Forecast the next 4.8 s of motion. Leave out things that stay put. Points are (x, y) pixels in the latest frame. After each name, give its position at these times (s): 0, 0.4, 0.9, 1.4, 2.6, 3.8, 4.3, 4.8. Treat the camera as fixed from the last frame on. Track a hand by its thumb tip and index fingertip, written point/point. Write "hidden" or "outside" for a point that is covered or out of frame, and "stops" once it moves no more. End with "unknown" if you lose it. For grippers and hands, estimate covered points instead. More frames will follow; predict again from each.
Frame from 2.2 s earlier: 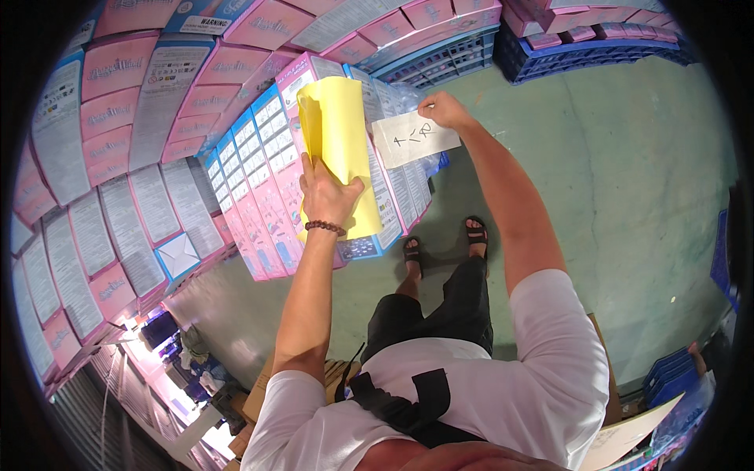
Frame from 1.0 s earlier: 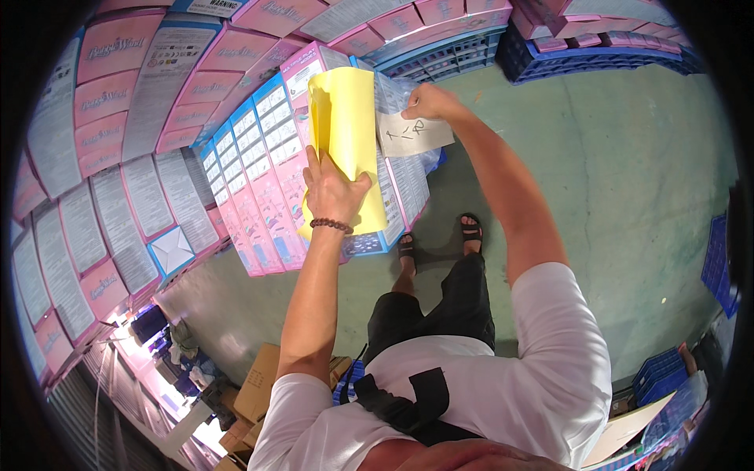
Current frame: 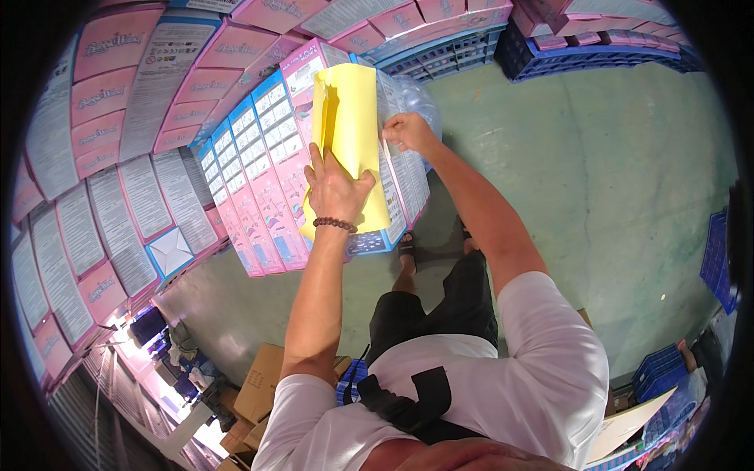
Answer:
large yellow backing sheet: (352, 144) (352, 141) (373, 189) (481, 404) (515, 437) (525, 469) (516, 470) (515, 470)
white handwritten paper note: (388, 150) (402, 119) (405, 128) (410, 137) stops
left hand: (363, 176)/(325, 147) (365, 173)/(326, 149) (320, 192)/(331, 170) (459, 404)/(469, 403) (534, 437)/(537, 433) (549, 470)/(562, 470) outside/(542, 468) (543, 470)/(541, 468)
right hand: (380, 134)/(385, 134) (382, 126)/(392, 132) (507, 226)/(506, 218) (460, 402)/(479, 375) (516, 466)/(519, 463) outside outside/(541, 467) outside

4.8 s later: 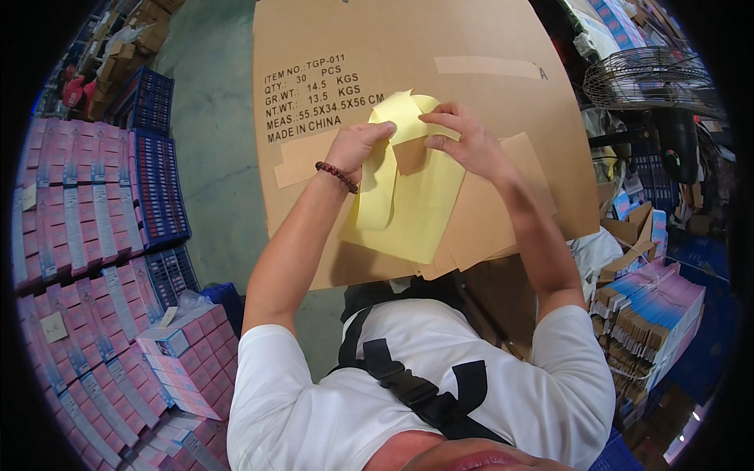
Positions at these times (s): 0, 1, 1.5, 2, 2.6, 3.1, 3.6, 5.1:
large yellow backing sheet: (406, 203) (397, 188) (400, 195) (393, 198) (394, 197) (396, 198) (397, 197) (402, 196)
narrow yellow backing strip: (403, 114) (389, 133) (350, 155) (344, 161) (341, 159) (342, 158) (345, 158) (366, 148)
small brown sticker piece: (411, 154) (507, 105) (534, 88) (538, 76) (536, 76) (535, 77) hidden hidden
left hand: (390, 126)/(396, 132) (376, 128)/(383, 133) (348, 153)/(356, 155) (346, 158)/(354, 162) (345, 160)/(353, 164) (348, 160)/(355, 165) (349, 160)/(354, 167) (360, 158)/(362, 165)
right hand: (428, 144)/(418, 120) (520, 103)/(521, 99) (541, 79)/(540, 78) (547, 67)/(545, 66) (547, 67)/(545, 66) (547, 71)/(551, 67) (529, 71)/(533, 66) (500, 85)/(509, 68)

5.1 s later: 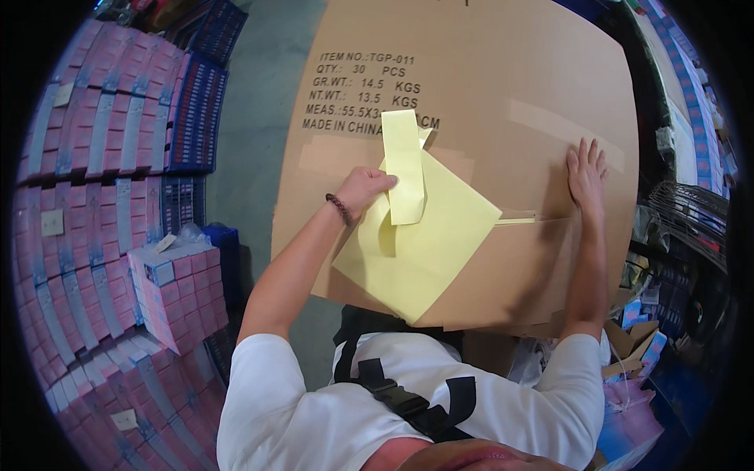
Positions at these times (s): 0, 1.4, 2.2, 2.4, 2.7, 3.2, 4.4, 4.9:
large yellow backing sheet: (418, 235) (316, 275) (294, 263) (293, 263) (293, 264) (271, 269) (233, 184) (238, 183)
narrow yellow backing strip: (403, 167) (303, 262) (276, 252) (272, 250) (269, 247) hidden hidden hidden
long brown sticker strip: hidden (291, 199) (295, 205) (299, 205) (311, 210) (305, 209) (315, 235) (317, 246)
left hand: (391, 180)/(391, 187) (290, 270)/(288, 267) (259, 270)/(267, 252) (258, 269)/(266, 249) (260, 270)/(267, 251) (236, 275)/(243, 253) (208, 210)/(208, 187) (203, 207)/(205, 184)
right hand: (569, 154)/(584, 139) (331, 236)/(335, 215) (335, 233)/(341, 217) (333, 235)/(338, 218) (366, 197)/(366, 167) (341, 221)/(350, 193) (344, 260)/(343, 246) (350, 272)/(343, 258)

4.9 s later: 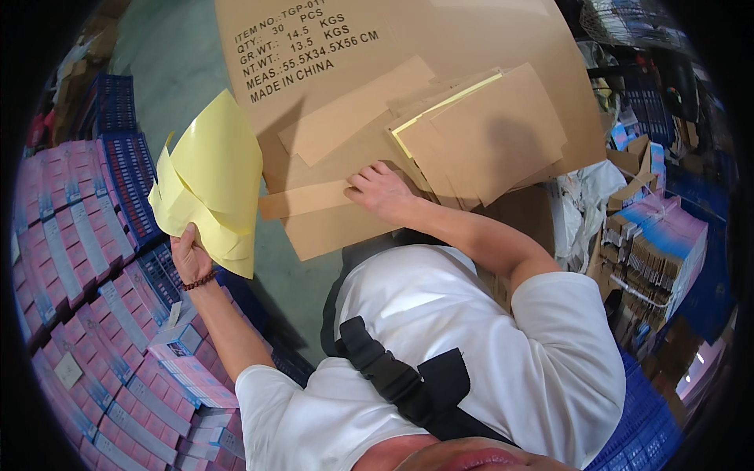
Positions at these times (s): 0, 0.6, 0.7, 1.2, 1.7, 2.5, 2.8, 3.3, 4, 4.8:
large yellow backing sheet: (212, 183) (212, 165) (208, 165) (184, 171) (236, 139) (401, 83) (522, 105) (589, 175) (635, 155) (597, 100)
long brown sticker strip: (320, 197) (348, 232) (354, 233) (328, 83) (432, 88) stops
left hand: (190, 226)/(180, 204) (186, 207)/(178, 187) (184, 204)/(176, 185) (170, 212)/(160, 192) (201, 173)/(194, 147) (371, 134)/(376, 108) (471, 137)/(470, 95) (567, 133)/(557, 131) (602, 137)/(602, 113) (488, 54)/(483, 48)
right hand: (365, 200)/(351, 191) (396, 235)/(382, 227) (399, 231)/(386, 225) (408, 79)/(389, 73) (461, 90)/(452, 67) (395, 152)/(384, 104) (490, 130)/(482, 121) (577, 167)/(570, 163) (623, 153)/(624, 153) (593, 110)/(589, 107)

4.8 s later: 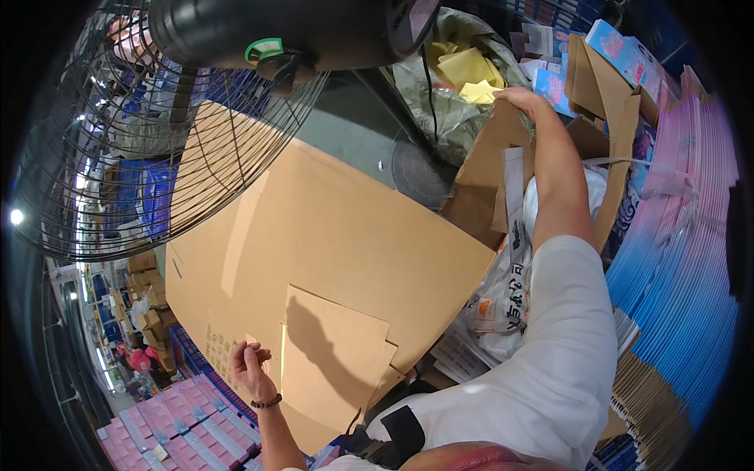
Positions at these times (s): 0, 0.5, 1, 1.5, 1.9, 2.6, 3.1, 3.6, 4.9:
large yellow backing sheet: (477, 89) (474, 72) stops
stack of plain brown sheets: (335, 356) (335, 356) (335, 356) (335, 356) (342, 380) (378, 355) (384, 361) (430, 374) (340, 326)
cut-out yellow backing scrap: hidden hidden hidden (312, 323) (312, 323) (324, 324) (328, 325) (351, 329) (269, 374)
left hand: (246, 349)/(245, 341) (252, 349)/(252, 342) (262, 351)/(264, 344) (324, 375)/(294, 354) (340, 392)/(313, 370) (324, 375)/(314, 357) (320, 371)/(311, 355) (311, 350)/(297, 338) (250, 386)/(256, 379)
right hand: (494, 99)/(491, 98) (509, 102)/(517, 106) (531, 62)/(536, 72) (411, 327)/(418, 318) (403, 384)/(410, 378) (414, 383)/(414, 377) (410, 389)/(413, 378) (465, 420)/(469, 406) (336, 352)/(318, 320)

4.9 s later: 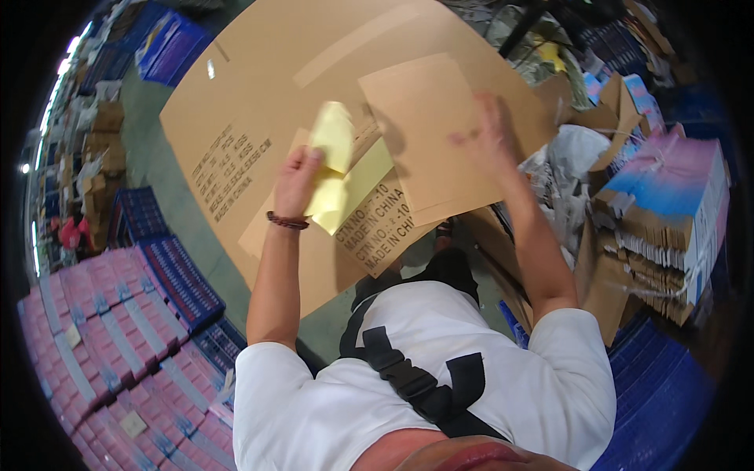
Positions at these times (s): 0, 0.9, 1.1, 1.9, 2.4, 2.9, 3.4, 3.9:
stack of plain brown sheets: (432, 138) (430, 136) (430, 136) (430, 136) (435, 140) (446, 141) (471, 132) (465, 133)
cut-out yellow backing scrap: (330, 165) (596, 58) (555, 73) hidden hidden hidden hidden hidden
printed brown label sheet with yellow edge: (375, 210) (375, 210) (375, 210) (375, 210) (371, 217) (371, 210) (364, 197) (306, 227)
left hand: (322, 156)/(329, 154) (301, 173)/(298, 165) (301, 167)/(297, 161) (371, 185)/(356, 167) (380, 198)/(362, 172) (370, 197)/(352, 164) (346, 175)/(345, 160) (273, 215)/(274, 200)
right hand: (452, 140)/(471, 98) (608, 62)/(609, 55) (563, 81)/(563, 82) (530, 112)/(535, 110) (478, 171)/(505, 151) (494, 167)/(501, 154) (512, 169)/(518, 159) (505, 168)/(511, 155)

